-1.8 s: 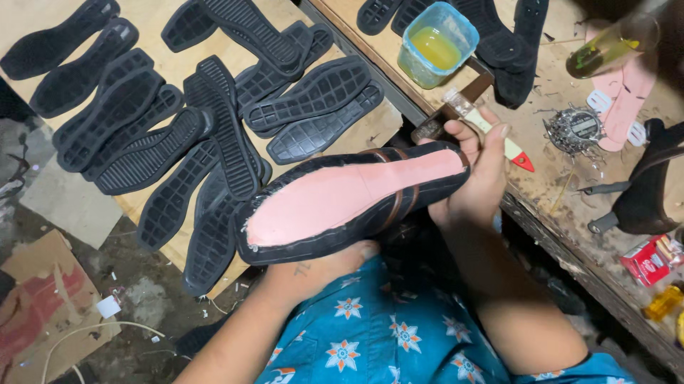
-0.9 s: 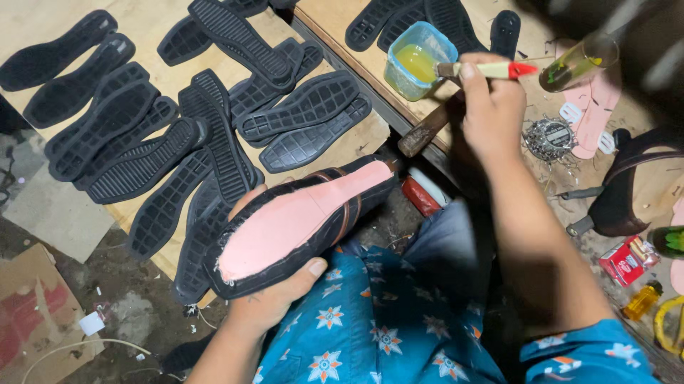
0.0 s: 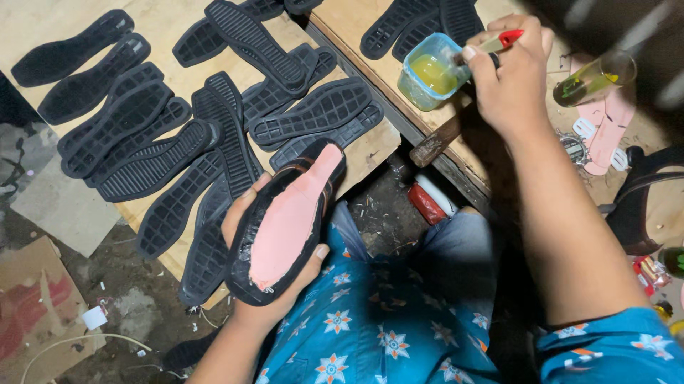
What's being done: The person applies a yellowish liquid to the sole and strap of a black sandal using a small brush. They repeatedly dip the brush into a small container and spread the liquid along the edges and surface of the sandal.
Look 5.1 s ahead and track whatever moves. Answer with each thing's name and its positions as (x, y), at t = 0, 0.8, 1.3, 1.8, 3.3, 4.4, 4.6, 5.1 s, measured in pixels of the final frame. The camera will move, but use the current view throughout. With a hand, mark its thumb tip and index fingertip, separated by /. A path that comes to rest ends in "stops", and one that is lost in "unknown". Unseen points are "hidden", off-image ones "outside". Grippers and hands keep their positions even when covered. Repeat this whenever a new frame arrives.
black sandal with pink underside: (287, 222) (324, 187) (322, 191) (327, 194) stops
cream brush with red tip: (484, 48) (418, 210) (398, 239) (396, 233) (402, 249) (400, 267) (397, 273) (397, 287)
left hand: (324, 245)/(258, 188) (344, 193)/(317, 154) (350, 211)/(307, 166) (349, 209)/(316, 167) (349, 210)/(318, 161) (353, 211)/(320, 162) (357, 215)/(319, 162) (359, 218)/(320, 160)
right hand: (476, 60)/(472, 59) (408, 211)/(395, 196) (383, 232)/(378, 215) (381, 225)/(378, 208) (375, 241)/(378, 218) (372, 256)/(377, 236) (372, 262)/(375, 241) (368, 272)/(373, 245)

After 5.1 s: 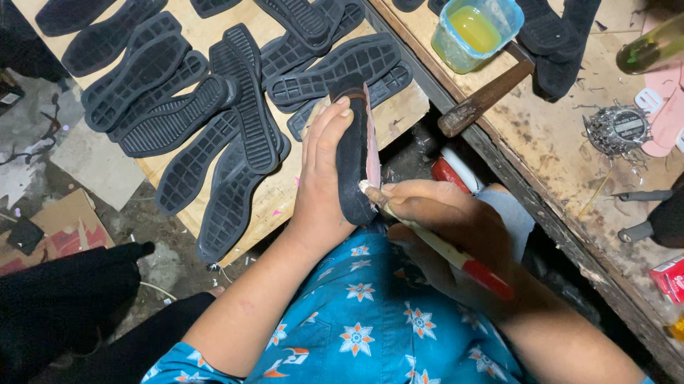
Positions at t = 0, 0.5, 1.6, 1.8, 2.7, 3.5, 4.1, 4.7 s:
black sandal with pink underside: (357, 150) (361, 152) (376, 165) (366, 161) (366, 154) (371, 153) (369, 153) (370, 159)
cream brush with red tip: (433, 240) (434, 245) (503, 6) outside (465, 177) (468, 185) (460, 212) (450, 224)
left hand: (384, 180)/(347, 112) (391, 178)/(351, 111) (399, 199)/(371, 120) (392, 192)/(355, 113) (385, 171)/(355, 112) (390, 178)/(363, 115) (396, 178)/(362, 111) (393, 183)/(361, 115)
right hand: (392, 233)/(401, 203) (394, 235)/(399, 207) (493, 23)/(508, 14) (528, 4)/(531, 0) (431, 178)/(424, 166) (428, 186)/(430, 168) (416, 212)/(419, 187) (406, 224)/(408, 196)

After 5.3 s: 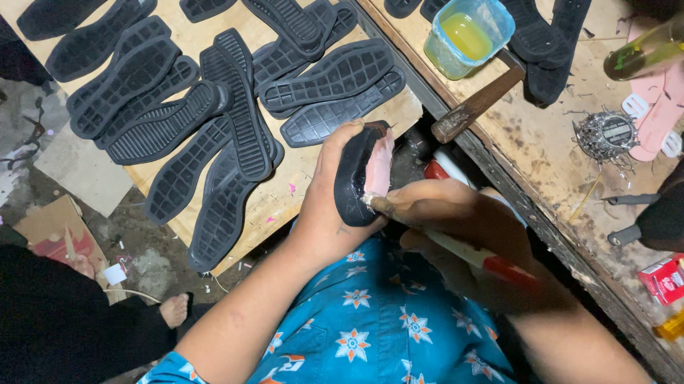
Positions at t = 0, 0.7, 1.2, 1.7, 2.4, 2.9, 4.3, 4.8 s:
black sandal with pink underside: (363, 173) (365, 176) (370, 175) (374, 180) (373, 182) (375, 188) (367, 184) (365, 183)
cream brush with red tip: (447, 241) (439, 231) (449, 244) (449, 225) (448, 237) (448, 226) (439, 228) (437, 233)
left hand: (393, 204)/(358, 126) (389, 215)/(373, 133) (394, 207)/(380, 135) (400, 215)/(386, 139) (405, 216)/(388, 141) (405, 231)/(387, 150) (397, 231)/(385, 152) (393, 230)/(380, 152)
right hand: (402, 240)/(400, 215) (403, 222)/(395, 200) (409, 235)/(398, 216) (407, 214)/(403, 195) (407, 227)/(408, 206) (409, 219)/(398, 201) (400, 219)/(398, 199) (399, 225)/(395, 205)

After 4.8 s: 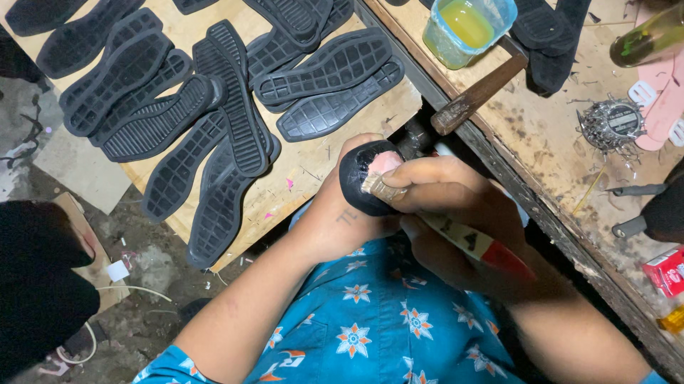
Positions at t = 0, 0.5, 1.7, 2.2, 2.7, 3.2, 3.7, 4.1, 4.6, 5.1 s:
black sandal with pink underside: (370, 177) (368, 176) (372, 186) (342, 184) (351, 184) (371, 172) (391, 174) (391, 181) stops
cream brush with red tip: (447, 227) (441, 235) (649, 59) (547, 4) outside (558, 10) (513, 126) (510, 172) (504, 170) (502, 203)
left hand: (399, 225)/(385, 145) (400, 223)/(392, 152) (399, 225)/(409, 178) (364, 228)/(358, 158) (370, 230)/(362, 153) (386, 220)/(351, 103) (401, 216)/(384, 106) (404, 228)/(394, 115) (407, 228)/(395, 116) (409, 232)/(396, 114)
right hand: (407, 220)/(404, 199) (399, 219)/(403, 210) (616, 59)/(608, 52) (523, 15)/(529, 3) (479, 14)/(496, 1) (533, 21)/(531, 15) (494, 134)/(478, 120) (466, 180)/(470, 166) (458, 173)/(466, 155) (455, 206)/(462, 182)

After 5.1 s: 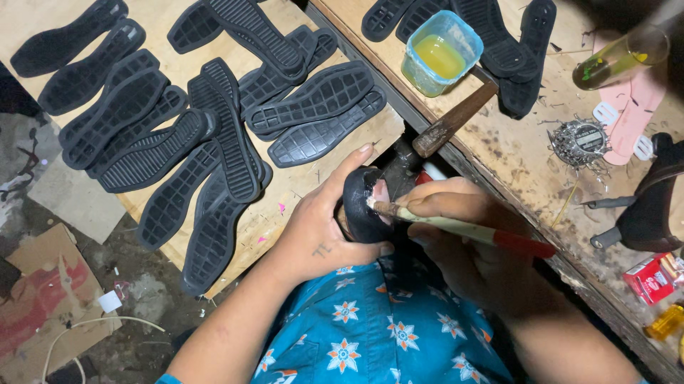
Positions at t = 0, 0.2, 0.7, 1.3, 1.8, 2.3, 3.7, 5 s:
black sandal with pink underside: (369, 206) (370, 205) (371, 201) (375, 201) (369, 208) (367, 209) (363, 206) (361, 191)
cream brush with red tip: (460, 227) (472, 215) (457, 213) (455, 219) (441, 236) (438, 240) (451, 193) (492, 82)
left hand: (385, 254)/(368, 146) (386, 253)/(368, 144) (385, 244)/(365, 140) (389, 242)/(367, 138) (385, 251)/(362, 147) (383, 249)/(362, 149) (372, 244)/(345, 143) (325, 153)/(347, 117)
right hand: (420, 231)/(424, 209) (429, 216)/(432, 198) (415, 213)/(422, 192) (419, 210)/(423, 197) (406, 227)/(411, 211) (402, 229)/(411, 216) (423, 201)/(420, 198) (487, 82)/(465, 83)

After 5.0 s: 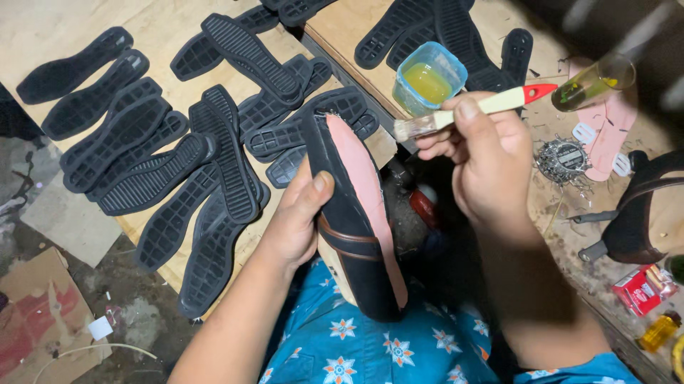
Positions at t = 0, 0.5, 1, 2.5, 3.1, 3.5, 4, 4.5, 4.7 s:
black sandal with pink underside: (356, 213) (370, 213) (371, 214) (363, 214) stops
cream brush with red tip: (476, 110) (463, 143) (460, 147) (434, 157) (433, 169) (432, 182) (438, 177) (429, 185) (429, 188)
left hand: (321, 179)/(341, 143) (363, 201)/(366, 131) (370, 209)/(372, 137) (359, 200)/(356, 132) (357, 199)/(354, 133) (355, 199)/(350, 131) (357, 201)/(356, 136) (352, 198)/(355, 136) (350, 196)/(352, 134)
right hand: (471, 110)/(451, 110) (426, 145)/(422, 138) (421, 147)/(424, 134) (402, 154)/(402, 144) (401, 168)/(401, 153) (400, 177)/(402, 164) (407, 173)/(410, 159) (398, 182)/(401, 168) (398, 184)/(401, 169)

